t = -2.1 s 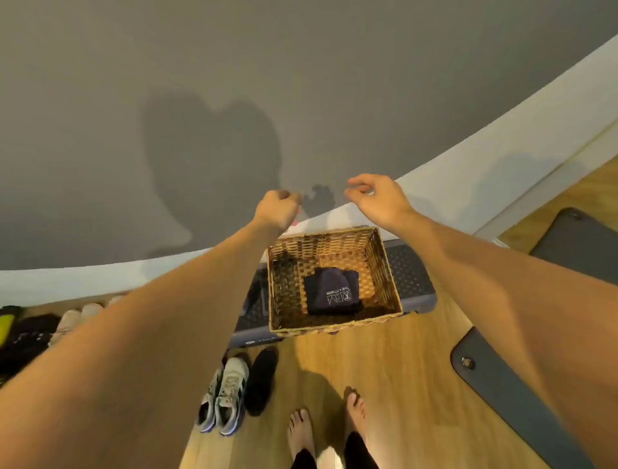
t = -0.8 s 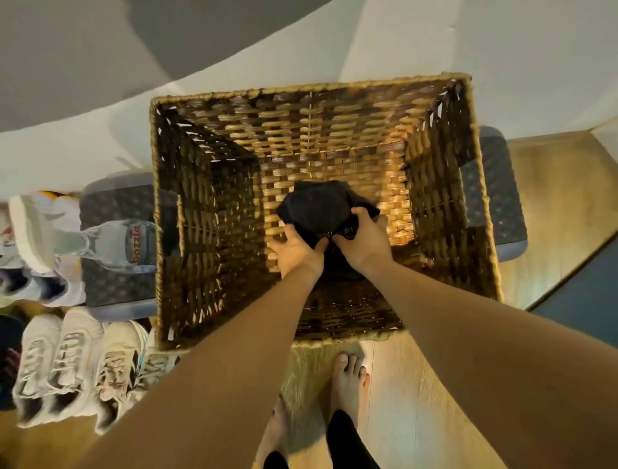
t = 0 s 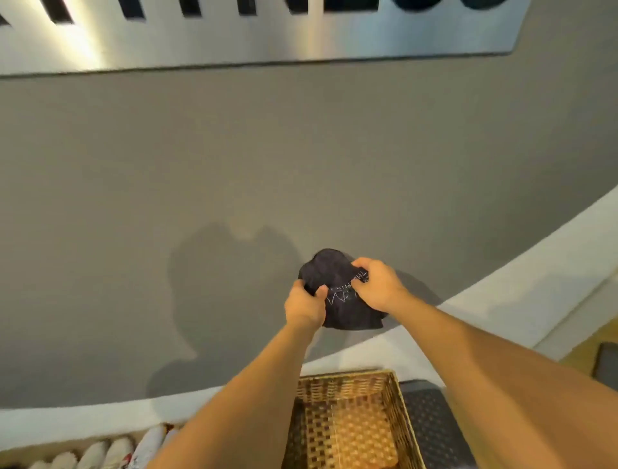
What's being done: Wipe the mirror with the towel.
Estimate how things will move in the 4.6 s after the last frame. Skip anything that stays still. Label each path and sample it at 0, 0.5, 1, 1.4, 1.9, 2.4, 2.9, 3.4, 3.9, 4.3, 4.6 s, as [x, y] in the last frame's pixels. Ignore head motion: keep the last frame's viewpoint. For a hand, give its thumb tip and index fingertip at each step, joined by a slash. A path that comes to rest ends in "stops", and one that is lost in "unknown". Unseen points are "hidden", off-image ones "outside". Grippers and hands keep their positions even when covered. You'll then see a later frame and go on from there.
left hand: [323, 280]/[314, 280] outside unknown
right hand: [356, 277]/[351, 262] outside unknown

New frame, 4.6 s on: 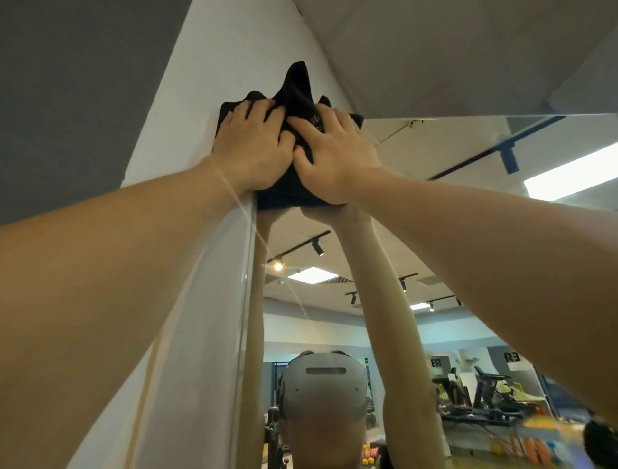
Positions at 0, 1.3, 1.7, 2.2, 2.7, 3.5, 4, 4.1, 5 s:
dark navy towel: [292, 143] [517, 138] outside outside outside outside outside outside [399, 213]
left hand: [289, 132]/[278, 115] [525, 128]/[504, 104] outside/[614, 103] outside outside outside outside outside [387, 222]/[364, 174]
right hand: [296, 143]/[292, 116] [542, 141]/[526, 111] outside outside outside outside outside outside [400, 228]/[390, 185]

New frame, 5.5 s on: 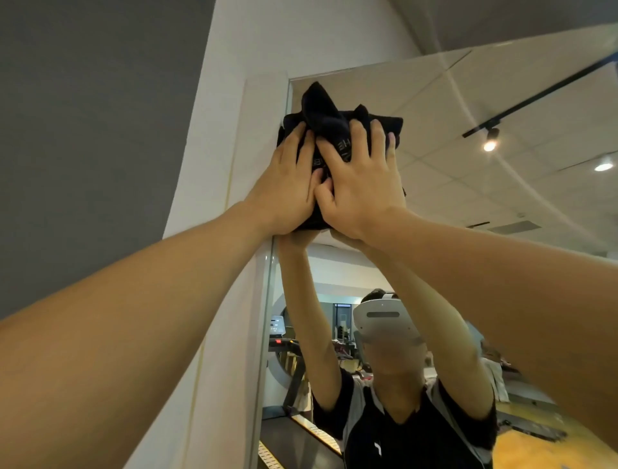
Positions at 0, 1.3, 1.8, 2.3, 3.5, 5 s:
dark navy towel: [336, 162] [364, 245] [510, 251] outside outside [332, 303]
left hand: [322, 167]/[310, 127] [366, 258]/[357, 209] [522, 275]/[496, 214] outside outside [313, 325]/[307, 281]
right hand: [326, 172]/[329, 139] [372, 266]/[369, 219] [535, 278]/[520, 219] outside outside [317, 341]/[318, 283]

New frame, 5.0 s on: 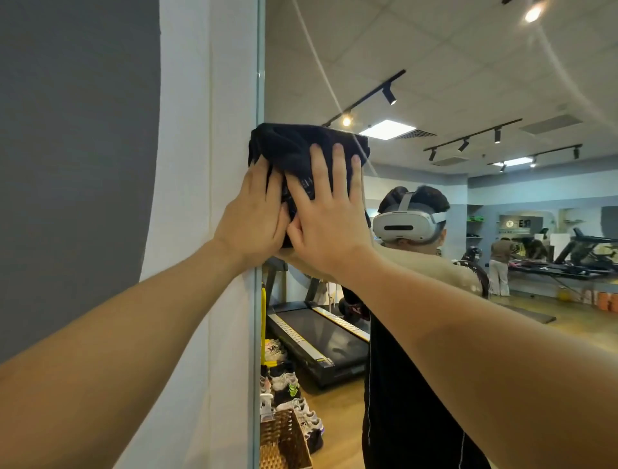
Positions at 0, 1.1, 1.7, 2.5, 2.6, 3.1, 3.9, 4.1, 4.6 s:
dark navy towel: [307, 180] [402, 247] [579, 247] outside outside outside outside outside [550, 308]
left hand: [291, 197]/[286, 163] [417, 273]/[390, 228] [605, 289]/[571, 223] outside outside outside outside outside [526, 358]/[520, 289]
right hand: [296, 210]/[295, 165] [424, 277]/[413, 231] [613, 288]/[603, 231] outside outside outside outside outside [537, 371]/[534, 305]

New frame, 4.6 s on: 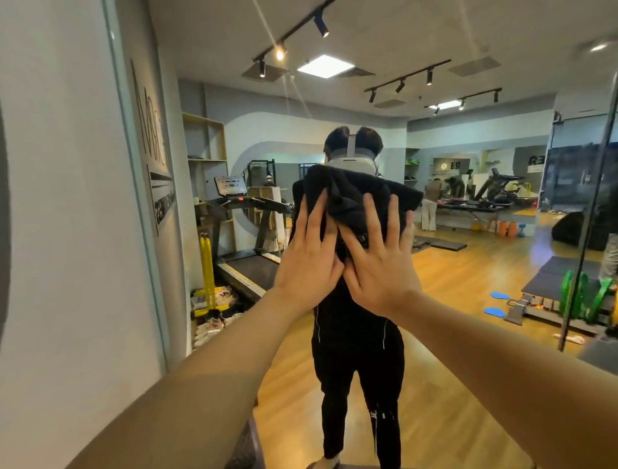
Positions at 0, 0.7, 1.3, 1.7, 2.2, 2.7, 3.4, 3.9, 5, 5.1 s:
dark navy towel: [352, 215] [213, 243] [181, 232] [300, 122] [297, 272] [376, 148] [546, 296] [490, 152] [547, 299] [545, 312]
left hand: [339, 251]/[333, 202] [202, 272]/[191, 231] [178, 248]/[165, 215] [311, 156]/[296, 111] [291, 309]/[285, 264] [388, 181]/[377, 135] [558, 332]/[550, 288] [472, 183]/[461, 136] [545, 335]/[542, 290] [540, 351]/[535, 308]
right hand: [343, 258]/[342, 213] [202, 283]/[199, 241] [179, 259]/[161, 224] [315, 160]/[311, 122] [280, 321]/[281, 280] [392, 180]/[387, 144] [558, 329]/[550, 297] [460, 192]/[470, 148] [543, 329]/[542, 296] [539, 345]/[535, 311]

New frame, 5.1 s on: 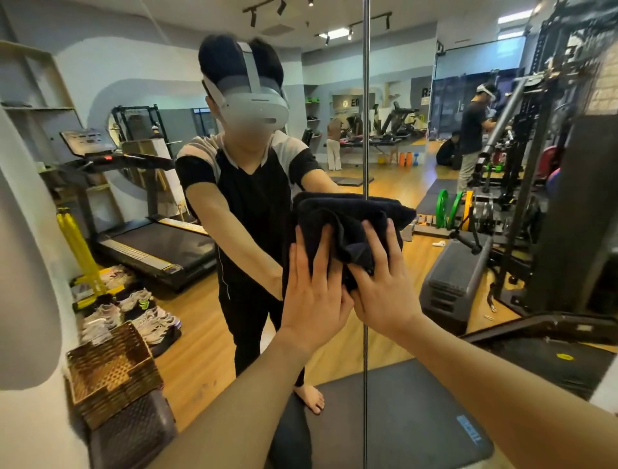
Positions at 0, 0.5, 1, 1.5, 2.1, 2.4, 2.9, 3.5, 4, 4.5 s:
dark navy towel: [348, 240] [310, 261] [154, 291] outside outside outside [48, 393] [210, 369] [320, 314] [321, 249]
left hand: [344, 281]/[337, 238] [292, 297]/[292, 255] [127, 340]/[115, 294] outside outside outside [55, 429]/[46, 395] [212, 403]/[206, 365] [318, 339]/[310, 301] [321, 284]/[312, 246]
right hand: [343, 275]/[341, 241] [302, 302]/[300, 261] [127, 342]/[120, 297] outside outside outside [72, 428]/[49, 408] [234, 394]/[212, 377] [347, 339]/[319, 309] [324, 284]/[322, 246]

